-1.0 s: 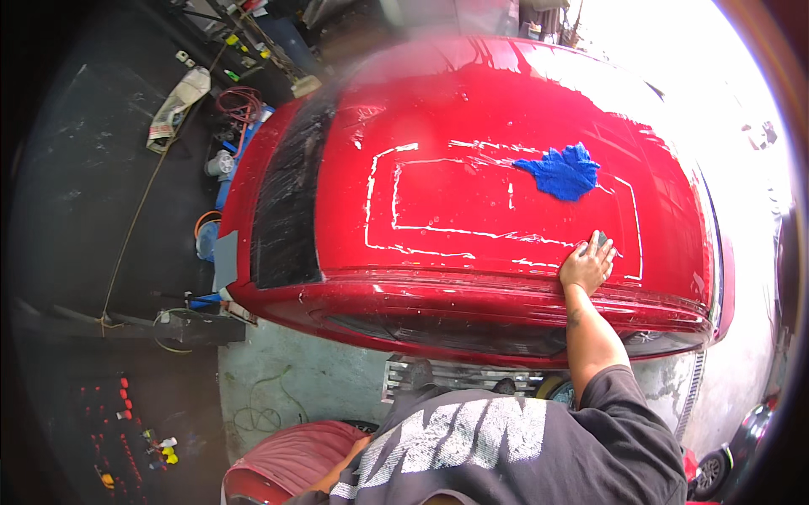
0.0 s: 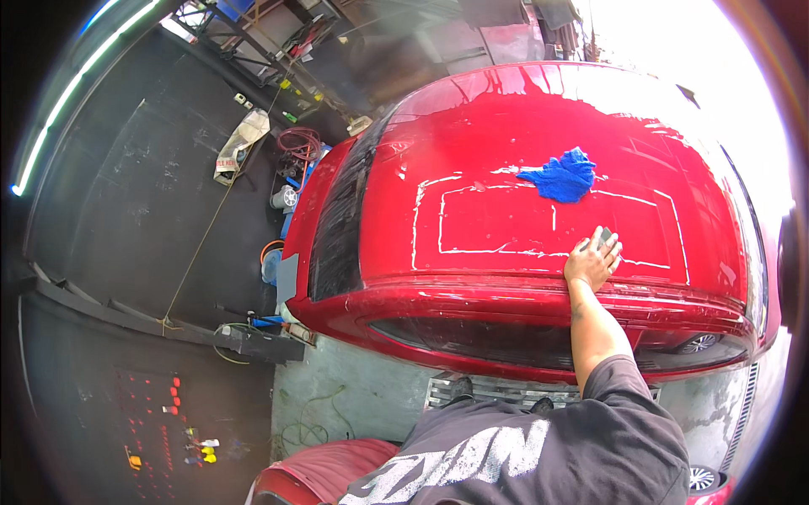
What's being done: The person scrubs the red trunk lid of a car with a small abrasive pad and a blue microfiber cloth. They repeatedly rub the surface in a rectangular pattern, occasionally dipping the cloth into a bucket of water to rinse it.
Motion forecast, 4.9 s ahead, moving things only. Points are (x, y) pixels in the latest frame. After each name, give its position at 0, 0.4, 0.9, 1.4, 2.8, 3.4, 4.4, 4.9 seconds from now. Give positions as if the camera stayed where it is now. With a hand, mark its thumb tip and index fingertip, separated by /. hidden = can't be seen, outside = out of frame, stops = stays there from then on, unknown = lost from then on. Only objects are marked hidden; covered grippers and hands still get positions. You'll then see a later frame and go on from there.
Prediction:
blue microfiber cloth: (562, 175) (562, 175) (562, 175) (562, 175) (562, 175) (574, 184) (478, 228) (426, 232)
small gray abrasive pad: (605, 237) (601, 241) (604, 243) (606, 244) (612, 246) (613, 246) (592, 223) (563, 245)
left hand: (411, 451)/(411, 450) (403, 444)/(401, 443) (397, 434)/(394, 435) (402, 433)/(396, 432) (351, 388)/(347, 384) (608, 206)/(603, 172) (485, 252)/(485, 225) (446, 240)/(424, 220)
right hand: (588, 242)/(604, 229) (584, 244)/(600, 231) (584, 247)/(601, 234) (587, 249)/(603, 235) (598, 253)/(612, 239) (595, 254)/(610, 239) (586, 241)/(590, 218) (549, 271)/(554, 246)

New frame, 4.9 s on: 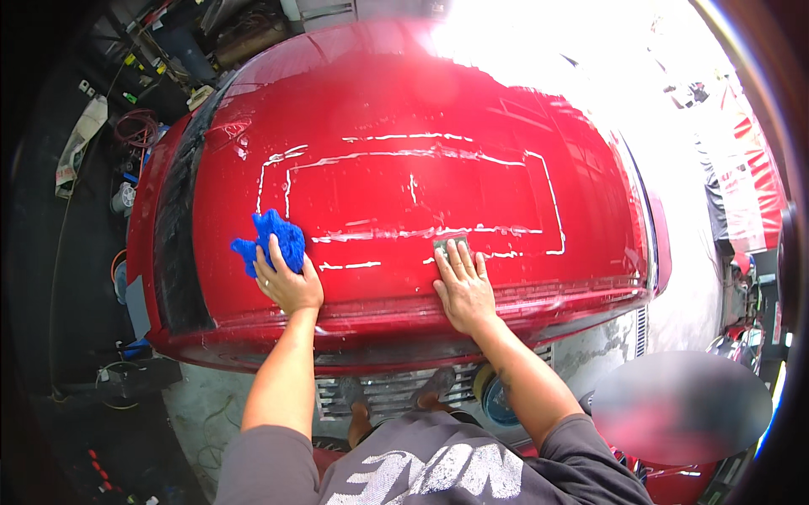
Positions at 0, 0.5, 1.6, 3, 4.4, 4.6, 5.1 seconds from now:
blue microfiber cloth: (273, 245) (281, 254) (291, 242) (294, 253) (300, 256) (291, 255) (311, 253)
small gray abrasive pad: (451, 246) (445, 66) (487, 262) (484, 224) (448, 93) (466, 209) (463, 78)
left hand: (300, 254)/(269, 235) (304, 271)/(272, 249) (326, 245)/(294, 227) (332, 262)/(301, 239) (341, 260)/(310, 236) (331, 261)/(300, 239) (334, 271)/(304, 247)
right hand: (437, 279)/(439, 247) (425, 80)/(428, 74) (477, 286)/(480, 259) (473, 257)/(472, 224) (453, 98)/(458, 82) (457, 239)/(457, 204) (439, 98)/(438, 83)

